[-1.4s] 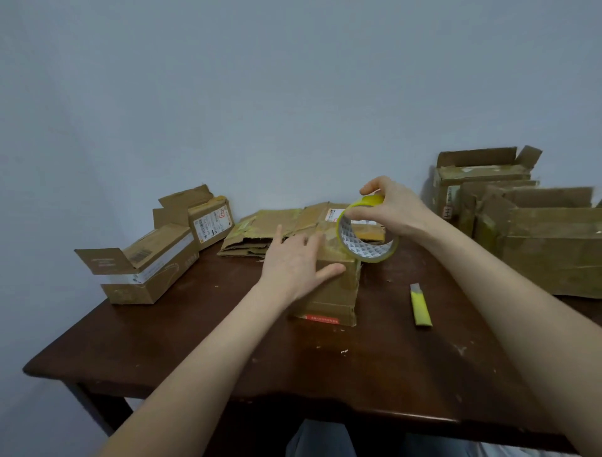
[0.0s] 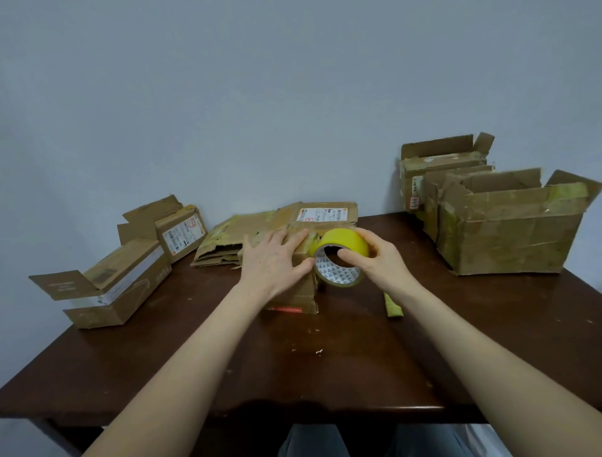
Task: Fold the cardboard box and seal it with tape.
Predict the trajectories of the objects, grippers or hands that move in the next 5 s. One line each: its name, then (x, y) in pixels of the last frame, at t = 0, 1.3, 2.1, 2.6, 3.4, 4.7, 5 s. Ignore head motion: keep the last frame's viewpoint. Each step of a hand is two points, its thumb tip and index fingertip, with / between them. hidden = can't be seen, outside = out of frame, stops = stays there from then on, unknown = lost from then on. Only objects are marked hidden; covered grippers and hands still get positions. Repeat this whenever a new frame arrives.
yellow tape roll: (339, 257) (341, 275) (341, 275) (362, 267) (361, 273) stops
yellow utility knife: (392, 305) (392, 305) (307, 202) (308, 220) (305, 225) (324, 250) (325, 251)
small cardboard box with red sticker: (285, 278) (270, 272) (276, 273) (277, 268) (276, 267) (280, 258) (281, 258)
left hand: (316, 257)/(309, 225) (320, 257)/(321, 257) (310, 209)/(314, 221) (306, 227)/(299, 236) (304, 230)/(295, 235) (317, 258)/(320, 241) (317, 261)/(319, 243)
right hand: (338, 250)/(344, 228) (379, 284)/(401, 272) (342, 235)/(344, 237) (332, 253)/(338, 242) (350, 243)/(346, 246) stops

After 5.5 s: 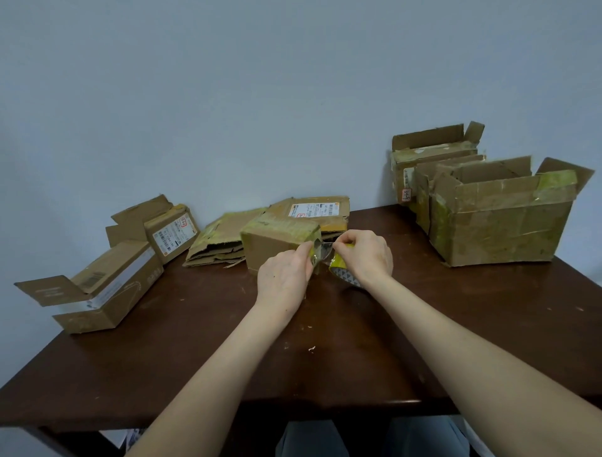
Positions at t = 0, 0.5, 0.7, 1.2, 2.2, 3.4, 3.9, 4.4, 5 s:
yellow tape roll: (344, 269) (345, 270) (346, 264) (347, 264) (348, 268) (392, 251) (384, 259) (397, 283) (397, 283)
yellow utility knife: (313, 252) (309, 248) (308, 244) (314, 248) (314, 253) (345, 302) (345, 302) (311, 317) (257, 320)
small cardboard box with red sticker: (277, 245) (277, 245) (277, 245) (277, 245) (277, 245) (277, 245) (277, 245) (277, 245) (260, 255)
left hand: (307, 253)/(311, 237) (304, 248)/(308, 233) (303, 252)/(306, 236) (311, 251)/(315, 235) (309, 252)/(315, 237) (379, 229)/(377, 230) (362, 243)/(363, 248) (310, 321)/(302, 310) (232, 234)/(222, 225)
right hand: (339, 239)/(334, 244) (338, 237)/(334, 242) (340, 237)/(338, 242) (340, 238)/(337, 244) (339, 235)/(335, 241) (383, 225)/(382, 230) (372, 241)/(373, 235) (339, 250)/(347, 235) (259, 242)/(265, 217)

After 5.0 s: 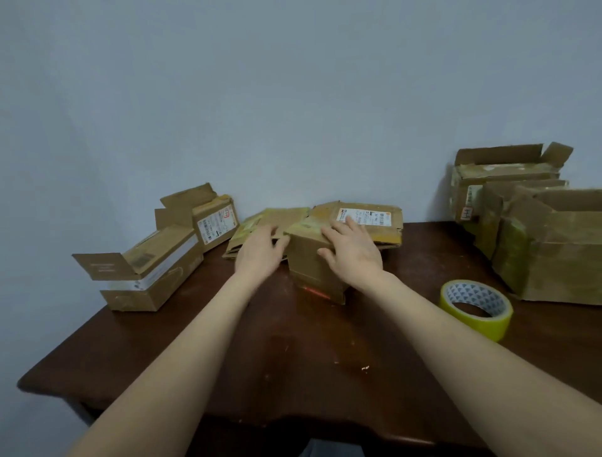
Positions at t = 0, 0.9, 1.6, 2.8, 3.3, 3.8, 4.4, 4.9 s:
yellow utility knife: (307, 326) (231, 317) stops
small cardboard box with red sticker: (315, 259) (326, 270) (421, 203) (459, 223) stops
cardboard box with orange tape and white label: (360, 221) (360, 221) (360, 221) (361, 221) (354, 215) (340, 188) (333, 267) (331, 269)
left hand: (286, 233)/(275, 222) (301, 245)/(295, 261) (394, 204)/(402, 181) (330, 215)/(326, 200) (321, 208)/(295, 208) (310, 186)/(275, 186) (313, 263)/(276, 216) (316, 249)/(300, 230)
right hand: (315, 245)/(322, 220) (345, 242)/(361, 233) (431, 215)/(451, 196) (386, 220)/(401, 218) (384, 217)/(388, 215) (385, 207)/(387, 200) (358, 276)/(380, 225) (358, 250)/(355, 225)

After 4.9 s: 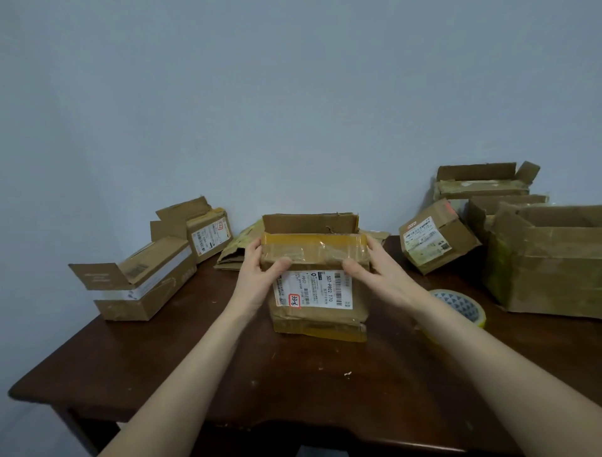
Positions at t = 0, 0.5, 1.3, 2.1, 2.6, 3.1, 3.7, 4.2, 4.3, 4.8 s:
yellow tape roll: (456, 313) (456, 313) (456, 313) (456, 313) (456, 313) (456, 313) (458, 331) (337, 245) (330, 248) (315, 242)
cardboard box with orange tape and white label: (315, 279) (309, 286) (317, 289) (363, 299) (337, 306) (326, 304) (328, 312) (325, 306) (321, 304) (328, 303)
left hand: (299, 259)/(285, 241) (279, 253)/(283, 245) (313, 257)/(305, 231) (335, 278)/(337, 243) (330, 291)/(324, 247) (335, 290)/(323, 246) (328, 287)/(324, 249) (306, 270)/(313, 252) (293, 245)/(302, 239) (285, 232)/(286, 243)
right hand: (338, 260)/(337, 237) (325, 252)/(323, 233) (316, 267)/(318, 232) (353, 279)/(345, 244) (330, 287)/(324, 250) (325, 295)/(327, 248) (424, 334)/(444, 323) (328, 211)/(344, 230) (316, 216)/(334, 231) (313, 249)/(323, 225)

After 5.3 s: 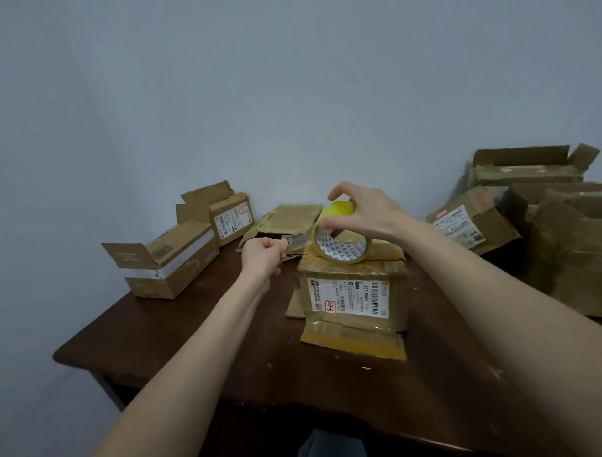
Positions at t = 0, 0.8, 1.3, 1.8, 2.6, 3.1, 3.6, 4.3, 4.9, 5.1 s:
yellow tape roll: (341, 234) (351, 243) (351, 238) (415, 242) (383, 234) (449, 261) (428, 271) (462, 304) (485, 317) (506, 330)
cardboard box with orange tape and white label: (353, 295) (363, 300) (367, 301) (371, 295) (344, 289) (345, 289) (328, 286) (325, 284) stops
left hand: (285, 239)/(286, 253) (331, 258)/(316, 239) (354, 269)/(314, 221) (340, 269)/(337, 241) (348, 271)/(336, 234) (348, 274)/(349, 239) (389, 275)/(376, 232) (375, 274)/(370, 236) stops
right hand: (317, 220)/(326, 201) (316, 224)/(321, 207) (332, 224)/(336, 196) (373, 222)/(376, 204) (357, 223)/(369, 208) (403, 235)/(405, 222) (389, 245)/(393, 228) (410, 274)/(412, 252) (414, 279)/(432, 261) (419, 294)/(426, 265)

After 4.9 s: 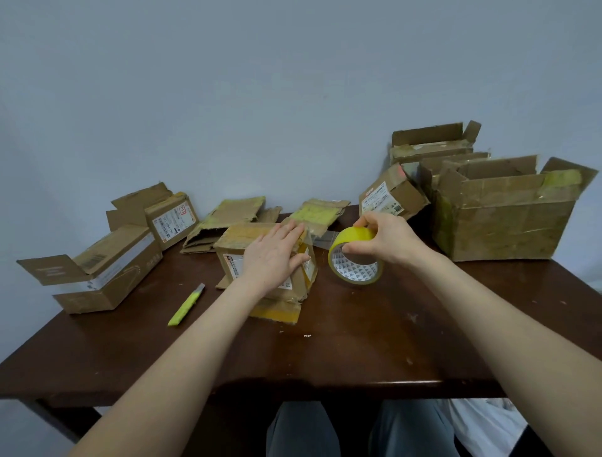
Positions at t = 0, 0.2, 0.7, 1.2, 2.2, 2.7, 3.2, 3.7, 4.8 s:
yellow tape roll: (356, 256) (377, 263) (336, 263) (338, 263) (353, 264) (349, 263) (344, 261) stops
yellow utility knife: (186, 305) (186, 305) (186, 305) (196, 287) (299, 234) (305, 246) stops
cardboard box with orange tape and white label: (264, 266) (262, 266) (260, 259) (260, 259) (254, 262) stops
left hand: (309, 250)/(302, 217) (305, 250)/(300, 217) (233, 245)/(229, 232) (190, 293)/(188, 289) (301, 232)/(299, 237) (304, 247)/(302, 249) (304, 249)/(303, 249) (301, 250)/(301, 254) (302, 248)/(300, 253)
right hand: (340, 249)/(355, 232) (346, 262)/(353, 237) (316, 249)/(326, 231) (320, 253)/(325, 233) (333, 263)/(336, 235) (343, 258)/(344, 245) (333, 246)/(332, 245) (335, 239)/(332, 246) (337, 237)/(331, 241)

